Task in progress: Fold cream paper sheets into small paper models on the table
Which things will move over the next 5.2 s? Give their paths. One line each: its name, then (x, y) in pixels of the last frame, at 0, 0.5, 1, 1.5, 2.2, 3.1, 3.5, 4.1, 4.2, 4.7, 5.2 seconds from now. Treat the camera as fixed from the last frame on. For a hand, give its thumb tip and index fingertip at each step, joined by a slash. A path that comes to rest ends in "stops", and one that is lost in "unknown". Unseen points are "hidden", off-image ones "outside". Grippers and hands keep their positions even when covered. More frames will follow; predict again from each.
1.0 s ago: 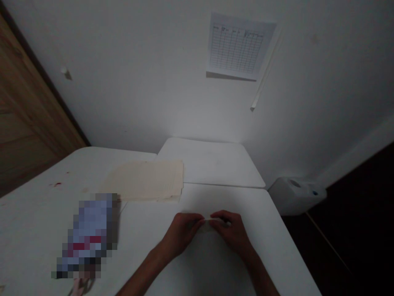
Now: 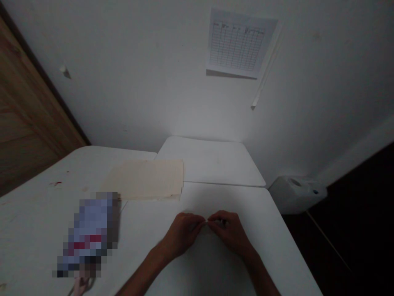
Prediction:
folded cream paper boat: (206, 225) (206, 225) (205, 221) (209, 220) (210, 221) (213, 221) (212, 220) (207, 220) (206, 219) (201, 219) (198, 220)
left hand: (205, 224)/(208, 228) (203, 221)/(206, 226) (196, 212)/(196, 220) (202, 222)/(210, 221) (198, 227)/(210, 220) (203, 227)/(211, 222) (206, 224)/(213, 220) (198, 223)/(205, 218) (195, 224)/(202, 218) (189, 224)/(197, 216) (187, 230)/(196, 220)
right hand: (210, 223)/(208, 223) (211, 221)/(210, 223) (217, 214)/(216, 215) (215, 213)/(213, 214) (218, 220)/(212, 215) (233, 232)/(227, 228) (218, 215)/(214, 214) (216, 219)/(212, 213) (216, 219)/(212, 213) (214, 222)/(203, 212) (212, 222)/(201, 211)

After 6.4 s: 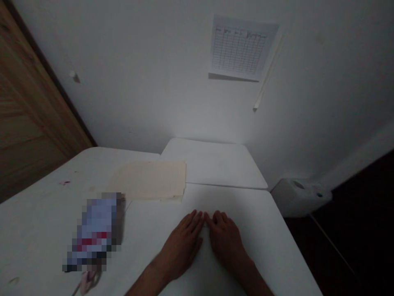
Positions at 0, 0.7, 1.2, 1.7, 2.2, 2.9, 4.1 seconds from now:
folded cream paper boat: (205, 222) (206, 220) (208, 215) (204, 215) stops
left hand: (200, 238)/(207, 218) (193, 238)/(196, 220) (199, 222)/(202, 214) (194, 221)/(203, 218) (193, 225)/(200, 220) (194, 234)/(199, 219) (205, 207)/(205, 210)
right hand: (214, 229)/(205, 214) (224, 230)/(219, 220) (219, 222)/(216, 214) (211, 220)/(206, 216) (216, 221)/(210, 218) (217, 223)/(213, 209) (212, 202)/(216, 193)

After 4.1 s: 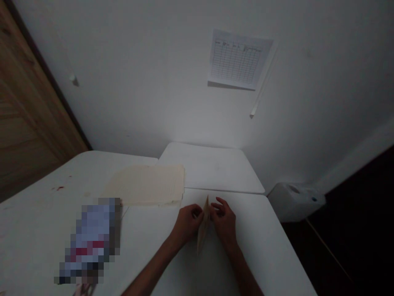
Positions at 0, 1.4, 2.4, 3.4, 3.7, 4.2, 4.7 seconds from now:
folded cream paper boat: (204, 223) (206, 226) (203, 222) (203, 231) (196, 225) (205, 233) (204, 234)
left hand: (205, 212)/(205, 215) (204, 214)/(206, 212) (200, 210)/(203, 217) (196, 209)/(197, 208) (190, 206)/(191, 205) (197, 213)/(200, 207) (199, 212)/(201, 210)
right hand: (211, 207)/(215, 198) (208, 214)/(207, 210) (212, 212)/(209, 215) (209, 219)/(209, 226) (210, 216)/(207, 220) stops

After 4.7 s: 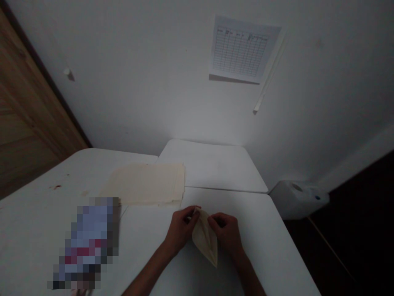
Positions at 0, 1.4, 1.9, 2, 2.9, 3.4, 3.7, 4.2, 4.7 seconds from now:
folded cream paper boat: (205, 235) (199, 212) (200, 212) (200, 212) (202, 212) (203, 212) (204, 214) stops
left hand: (199, 213)/(202, 210) (184, 205)/(185, 201) (187, 206)/(188, 202) (187, 205)/(188, 202) (187, 209)/(189, 208) (188, 210)/(190, 209) (189, 212)/(190, 211) (191, 210)/(187, 220) (192, 212)/(186, 222)
right hand: (209, 218)/(207, 222) (212, 217)/(210, 211) (215, 213)/(212, 214) (216, 213)/(213, 213) (218, 213)/(216, 215) (220, 212)/(219, 212) (219, 213)/(219, 218) (220, 212)/(220, 219) (221, 210)/(224, 222)

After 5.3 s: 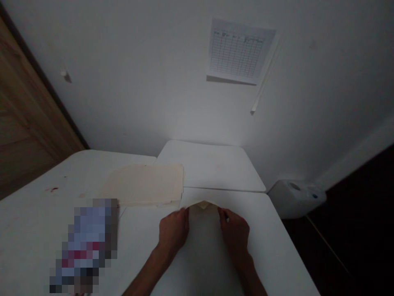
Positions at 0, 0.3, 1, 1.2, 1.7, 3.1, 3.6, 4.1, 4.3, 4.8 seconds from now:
folded cream paper boat: (204, 210) (204, 209) (210, 211) (214, 213) (207, 228) (201, 216) (204, 207) (240, 200) (247, 196) (249, 195)
left hand: (187, 212)/(185, 218) (187, 211)/(185, 219) (196, 216)/(192, 232) (202, 220)/(196, 219) (201, 216)/(202, 215) (196, 210)/(196, 222) (193, 207)/(194, 216) (174, 196)/(170, 188) (172, 197)/(170, 192) (171, 196)/(173, 194)
right hand: (222, 209)/(220, 213) (221, 209)/(222, 215) (217, 210)/(216, 213) (219, 212)/(220, 217) (215, 212)/(213, 215) (214, 218)/(212, 214) (213, 228)/(208, 229) (253, 219)/(249, 215) (254, 215)/(251, 212) (257, 213)/(255, 209)

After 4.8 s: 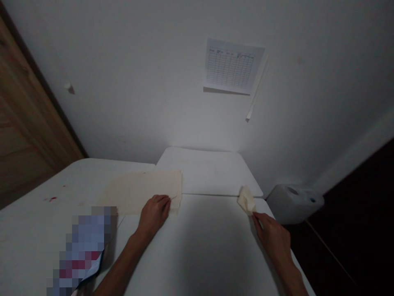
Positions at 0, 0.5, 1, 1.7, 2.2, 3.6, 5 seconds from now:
cream paper sheet: (142, 192) (143, 192) (158, 200) (185, 216) (197, 220) (187, 223) (196, 230)
left hand: (170, 203)/(172, 201) (172, 205)/(174, 202) (183, 213)/(187, 209) (204, 242)/(209, 240) (175, 211)/(173, 204) (176, 209)/(179, 215) (185, 211)/(185, 213)
right hand: (255, 218)/(253, 215) (256, 218)/(254, 215) (256, 220)/(254, 218) (220, 216)/(218, 225) (227, 217)/(225, 217) (194, 212)/(204, 197) (199, 212)/(203, 205)

